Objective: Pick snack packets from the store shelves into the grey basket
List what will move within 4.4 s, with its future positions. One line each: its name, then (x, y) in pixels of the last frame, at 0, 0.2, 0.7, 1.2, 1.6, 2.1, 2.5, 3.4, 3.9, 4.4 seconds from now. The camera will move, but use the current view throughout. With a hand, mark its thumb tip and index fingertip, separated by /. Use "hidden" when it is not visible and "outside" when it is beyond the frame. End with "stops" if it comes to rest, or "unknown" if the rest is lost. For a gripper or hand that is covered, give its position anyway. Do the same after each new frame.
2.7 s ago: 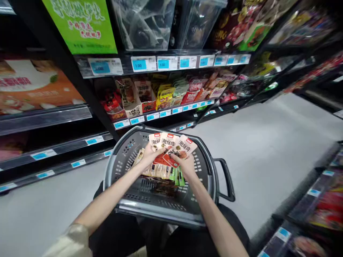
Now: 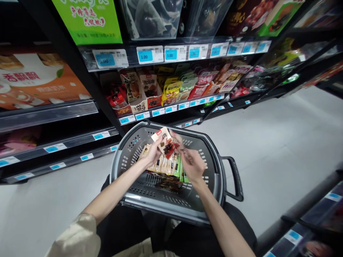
red and white snack packets: (165, 142) (172, 143) (167, 141) (166, 142) (166, 142) (165, 142) (169, 147) (161, 145) (163, 144) (168, 147)
red and white snack packets: (179, 144) (177, 144) (192, 146) (194, 146) (193, 147) (215, 154) (188, 153) (163, 144) (165, 143) (171, 147)
left hand: (163, 136)/(168, 137) (175, 148)/(176, 142) (168, 142)/(164, 132) (164, 139)/(162, 131) (164, 138)/(163, 134) (162, 136)/(162, 135) (166, 141)/(166, 139) (171, 147)/(158, 139) (171, 149)/(161, 142) (174, 150)/(169, 143)

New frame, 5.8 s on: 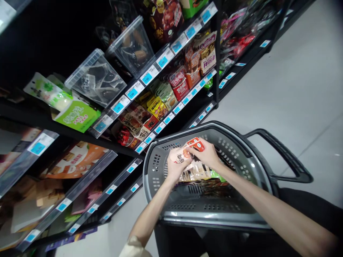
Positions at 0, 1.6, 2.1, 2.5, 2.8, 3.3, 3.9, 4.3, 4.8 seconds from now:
red and white snack packets: (186, 151) (138, 116) hidden hidden hidden hidden hidden hidden hidden
red and white snack packets: (190, 148) (140, 116) hidden hidden hidden hidden hidden hidden hidden
left hand: (192, 159)/(181, 149) (140, 118)/(137, 113) (142, 113)/(138, 108) (142, 117)/(135, 106) (146, 116)/(144, 111) (157, 127)/(156, 123) (180, 160)/(182, 157) (177, 154)/(178, 154) (176, 161)/(180, 158)
right hand: (187, 148)/(191, 146) (182, 166)/(182, 167) (181, 168)/(183, 169) (182, 168)/(185, 168) (183, 167)/(184, 166) (187, 160)/(188, 160) (194, 188)/(195, 189) (200, 194)/(200, 189) (205, 197)/(204, 195)

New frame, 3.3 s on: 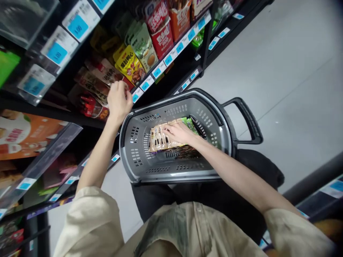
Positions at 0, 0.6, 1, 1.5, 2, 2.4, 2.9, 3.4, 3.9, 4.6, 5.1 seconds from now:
red and white snack packet: hidden hidden hidden (169, 157) (155, 153) (166, 130) (152, 115) (143, 113) (143, 114) (138, 117) (137, 123)
red and white snack packet: hidden hidden hidden (170, 157) (156, 152) (167, 129) (161, 116) (177, 103) (176, 104) (173, 111) (170, 118)
left hand: (130, 92)/(129, 87) (158, 130)/(160, 128) (156, 124)/(157, 124) (155, 131)/(158, 128) (154, 129)/(151, 131) (169, 132)/(169, 130) (149, 118)/(154, 117) (138, 115)/(144, 114) (137, 116)/(144, 115) (137, 118)/(137, 114) (132, 124)/(140, 115)
right hand: (164, 130)/(166, 130) (169, 154)/(170, 155) (174, 157)/(175, 154) (178, 159)/(177, 158) (162, 144)/(161, 148) (169, 121)/(168, 116) (162, 113)/(165, 111) (178, 98)/(179, 98) (176, 99)/(177, 100) (171, 108)/(170, 102) (167, 111)/(166, 110)

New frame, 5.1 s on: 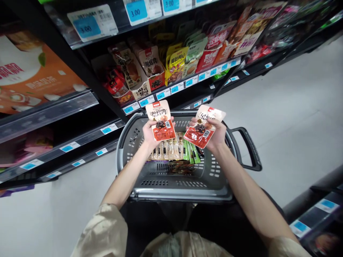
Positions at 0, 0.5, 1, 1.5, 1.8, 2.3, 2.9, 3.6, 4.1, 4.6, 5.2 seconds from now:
red and white snack packet: (161, 121) (165, 122) (168, 124) (168, 124) (167, 123) (167, 123) (168, 123) (176, 130) (173, 127) stops
red and white snack packet: (204, 126) (202, 125) (207, 124) (210, 124) (191, 124) (190, 123) (189, 124) (178, 130) (174, 127) stops
left hand: (157, 120)/(166, 113) (157, 113)/(162, 112) (167, 116)/(164, 114) (164, 114)/(165, 113) (161, 113)/(163, 115) (161, 114)/(162, 114) (161, 114)/(163, 115) (181, 130)/(174, 122) (175, 126)/(169, 118) stops
right hand: (207, 118)/(201, 117) (216, 111)/(199, 115) (211, 115)/(199, 112) (209, 117)/(200, 112) (194, 119)/(195, 117) (193, 118)/(194, 117) (193, 119)/(193, 120) (180, 127)/(183, 127) (177, 131)/(175, 131) (173, 136)/(176, 134) (177, 132)/(179, 136)

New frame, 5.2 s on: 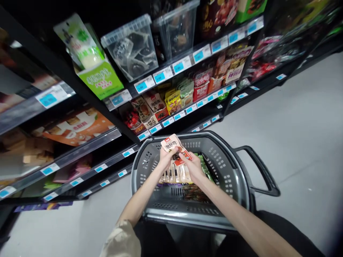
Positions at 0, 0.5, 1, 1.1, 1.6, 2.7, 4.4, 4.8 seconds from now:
red and white snack packet: (175, 149) (178, 146) (170, 135) (159, 116) (149, 106) hidden hidden hidden
red and white snack packet: (176, 149) (179, 146) (171, 135) (161, 116) (149, 106) hidden hidden hidden
left hand: (179, 148)/(173, 143) (177, 152)/(178, 143) (167, 135)/(166, 128) (158, 120)/(156, 112) (150, 108)/(152, 102) (161, 109)/(159, 97) (183, 201)/(185, 199) (179, 191)/(183, 191)
right hand: (179, 154)/(183, 157) (181, 148)/(187, 152) (183, 145)/(181, 145) (185, 143)/(183, 143) (186, 142)/(183, 144) (185, 145)/(183, 146) (184, 167)/(182, 165) (185, 172)/(183, 167)

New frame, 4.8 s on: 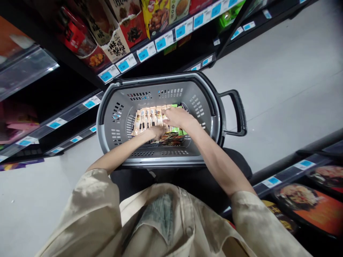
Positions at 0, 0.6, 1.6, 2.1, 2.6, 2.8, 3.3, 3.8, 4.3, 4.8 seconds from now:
cream sesame snack packet: hidden (142, 110) (135, 87) (133, 86) (134, 86) (134, 86) (133, 86) (135, 86) (105, 95) (107, 95)
cream sesame snack packet: hidden (147, 107) (175, 80) (175, 81) (174, 80) (175, 80) (175, 80) (175, 81) (174, 83) (172, 84)
left hand: (158, 139)/(162, 139) (142, 97)/(136, 92) (138, 95)/(130, 87) (137, 94)/(129, 87) (137, 94)/(129, 87) (137, 94)/(129, 87) (136, 92)/(128, 87) (126, 84)/(130, 87) (112, 85)/(117, 94) (115, 88)/(116, 94)
right hand: (165, 122)/(163, 117) (148, 115)/(153, 113) (174, 84)/(178, 84) (174, 84)/(177, 84) (173, 84)/(176, 84) (174, 85)/(176, 85) (173, 84)/(176, 85) (173, 84)/(177, 83) (172, 84)/(176, 84) (170, 86)/(174, 86)

